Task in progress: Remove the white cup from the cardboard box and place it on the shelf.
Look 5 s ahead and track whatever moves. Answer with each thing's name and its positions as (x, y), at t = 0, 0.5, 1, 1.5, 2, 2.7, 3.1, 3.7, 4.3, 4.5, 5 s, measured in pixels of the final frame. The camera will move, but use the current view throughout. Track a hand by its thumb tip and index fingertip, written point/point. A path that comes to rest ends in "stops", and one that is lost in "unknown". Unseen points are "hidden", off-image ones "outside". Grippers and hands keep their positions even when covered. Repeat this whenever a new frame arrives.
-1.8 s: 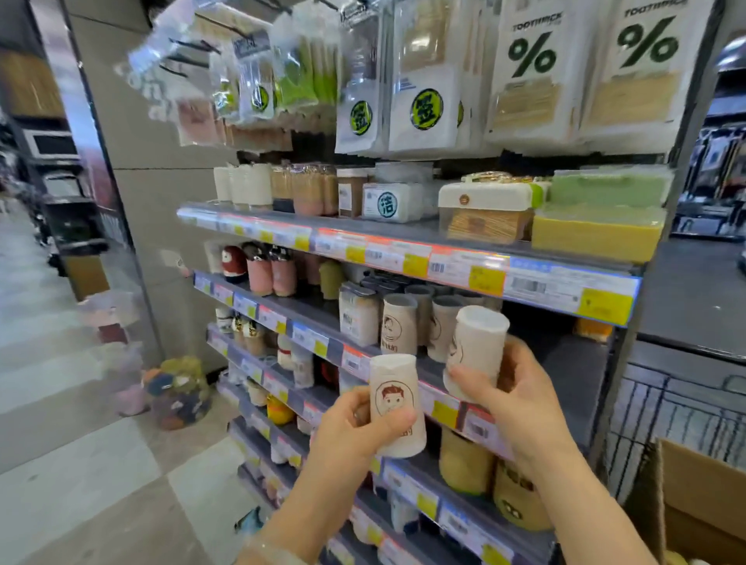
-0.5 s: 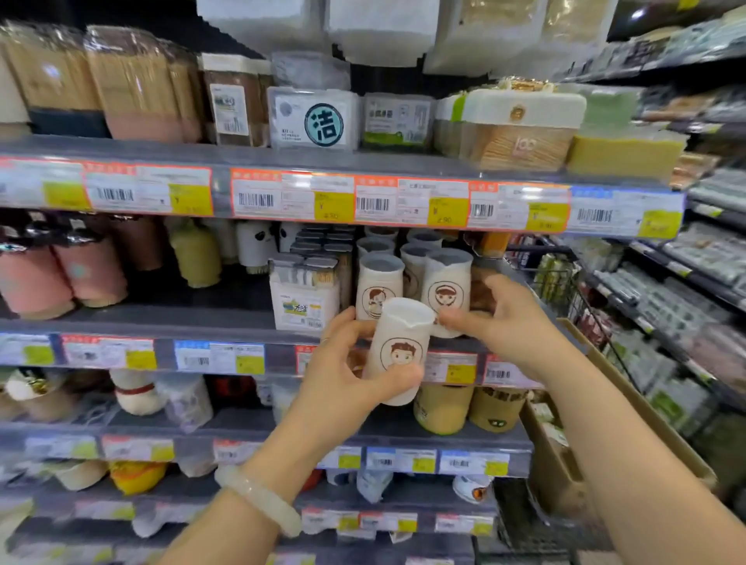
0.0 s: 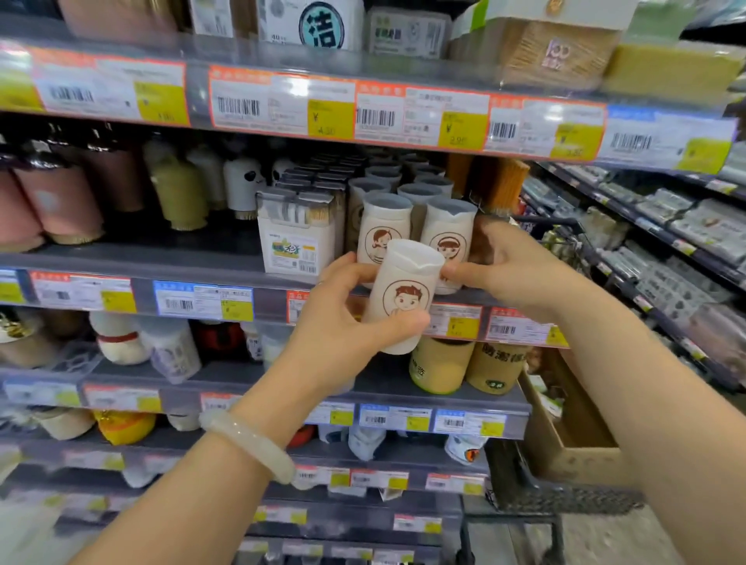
white cup with cartoon boy: (403, 296) (403, 300) (406, 301) (401, 300) (391, 299) (470, 264) (484, 231) (467, 230) (468, 231) (465, 237) (467, 249)
white cup with cartoon girl: (448, 242) (441, 241) (434, 233) (427, 229) (431, 238) stops
left hand: (434, 327)/(408, 275) (433, 327)/(407, 282) (433, 334)/(407, 279) (434, 332)/(403, 275) (423, 325)/(382, 274) (473, 316)/(443, 259) (454, 287)/(443, 262) (435, 297)/(432, 268) (432, 300)/(428, 271) (432, 301)/(427, 272) (422, 293)/(420, 271)
right hand: (434, 265)/(436, 220) (428, 268)/(437, 229) (424, 270)/(430, 235) (421, 267)/(424, 231) (434, 271)/(445, 233) (473, 275)/(463, 236) (473, 225)/(484, 206) (476, 264)/(448, 209) (465, 265)/(442, 216) (462, 277)/(437, 216) (464, 289)/(446, 223)

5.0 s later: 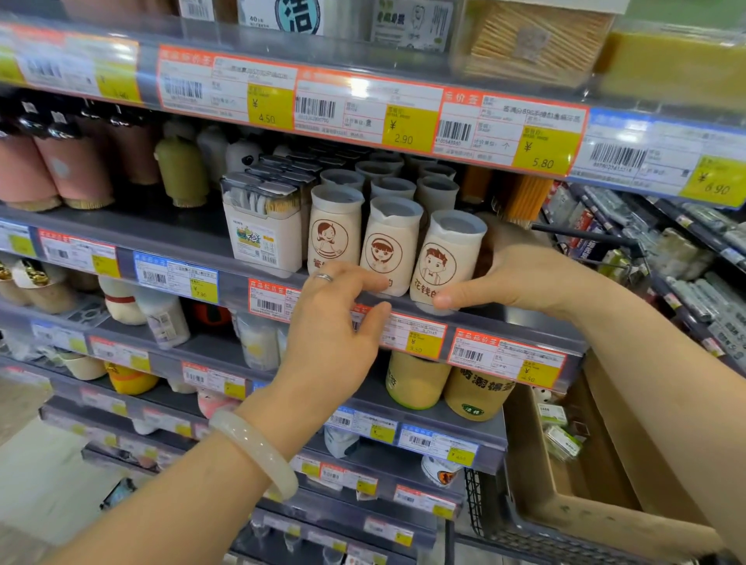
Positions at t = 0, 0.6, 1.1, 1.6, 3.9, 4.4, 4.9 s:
white cartoon cup: (436, 196) (436, 196) (436, 196) (436, 196) (436, 196) (446, 210) (444, 208)
left hand: (383, 300)/(386, 277) (376, 302)/(379, 288) (371, 302)/(377, 287) (371, 305)/(376, 286) (374, 303)/(378, 287) (379, 306)/(382, 290) (368, 299)/(369, 272)
right hand: (427, 303)/(431, 229) (465, 239)/(458, 206) (422, 208)/(431, 173) (451, 234)/(441, 218) (447, 229)/(455, 229) (459, 273)/(439, 233) (445, 307)/(436, 235)

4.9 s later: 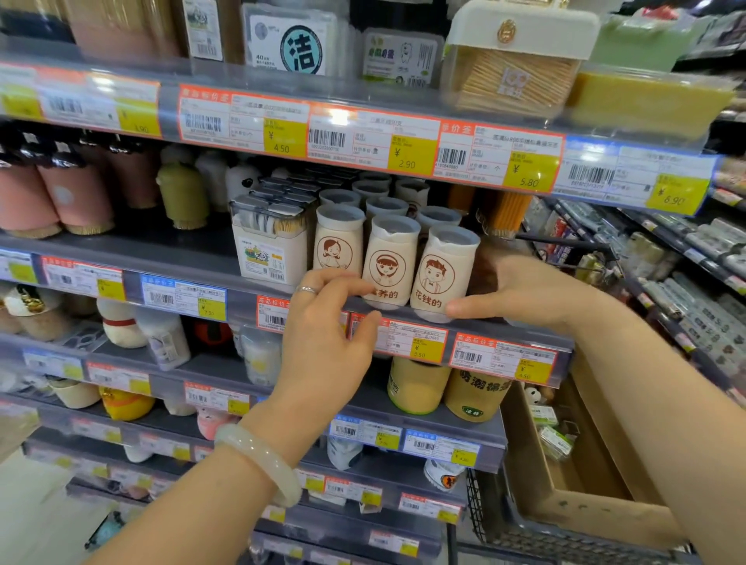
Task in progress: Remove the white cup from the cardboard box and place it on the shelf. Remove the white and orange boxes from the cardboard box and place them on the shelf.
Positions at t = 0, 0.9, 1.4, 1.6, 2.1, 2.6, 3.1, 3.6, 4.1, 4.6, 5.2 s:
white ribbed toothpick box: hidden hidden hidden hidden (497, 415) (497, 415) (497, 415) (497, 415) (497, 415) (492, 417) (549, 389)
white ribbed toothpick box: hidden hidden hidden hidden (493, 401) (493, 401) (493, 401) (493, 401) (493, 401) (489, 401) (554, 379)
left hand: (373, 310)/(373, 284) (415, 498)/(421, 437) outside/(496, 530) outside/(567, 563) outside/(623, 540) (605, 452)/(588, 427) (569, 424)/(552, 404) (568, 444)/(545, 428) (532, 433)/(499, 418) (503, 419)/(473, 418) (557, 393)/(534, 383)
right hand: (445, 313)/(433, 247) (439, 538)/(439, 481) outside outside outside (652, 475)/(644, 451) (603, 435)/(592, 420) (576, 450)/(561, 438) (525, 412)/(510, 396) (496, 409)/(475, 392) (555, 391)/(538, 371)

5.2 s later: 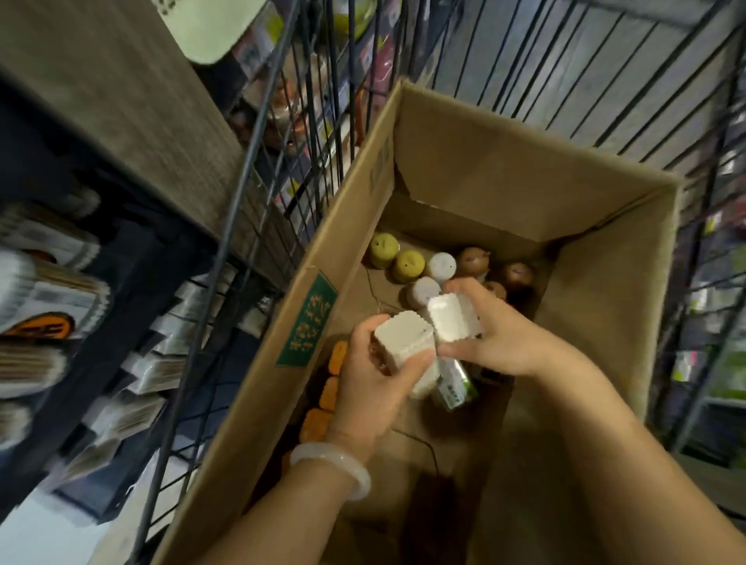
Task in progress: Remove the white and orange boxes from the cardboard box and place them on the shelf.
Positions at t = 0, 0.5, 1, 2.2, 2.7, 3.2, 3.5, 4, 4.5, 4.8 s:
white ribbed toothpick box: (408, 347) (365, 513) hidden hidden hidden hidden hidden hidden hidden hidden
white ribbed toothpick box: (453, 318) (480, 453) hidden hidden hidden hidden hidden hidden hidden hidden
left hand: (427, 358)/(396, 317) (375, 430)/(339, 342) unknown
right hand: (432, 347)/(433, 288) (469, 460)/(465, 346) unknown

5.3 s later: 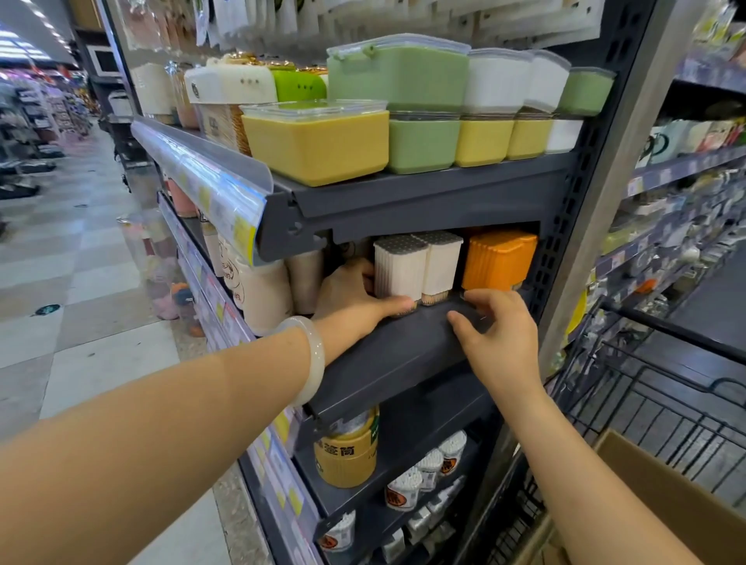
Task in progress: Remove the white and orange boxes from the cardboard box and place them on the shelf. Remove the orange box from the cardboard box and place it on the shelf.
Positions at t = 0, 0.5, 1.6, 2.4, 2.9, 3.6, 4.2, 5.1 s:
white ribbed toothpick box: (400, 270) (410, 266) (421, 259) (428, 259) (429, 253) stops
white ribbed toothpick box: (439, 264) (448, 262) (457, 256) (460, 257) (459, 250) stops
left hand: (415, 302)/(382, 274) (420, 299)/(392, 281) (431, 291)/(403, 267) (438, 287)/(407, 263) (447, 337)/(444, 294) outside outside outside
right hand: (452, 311)/(463, 290) (457, 310)/(473, 297) (464, 314)/(466, 319) (461, 316)/(467, 320) (468, 334)/(473, 318) outside outside outside

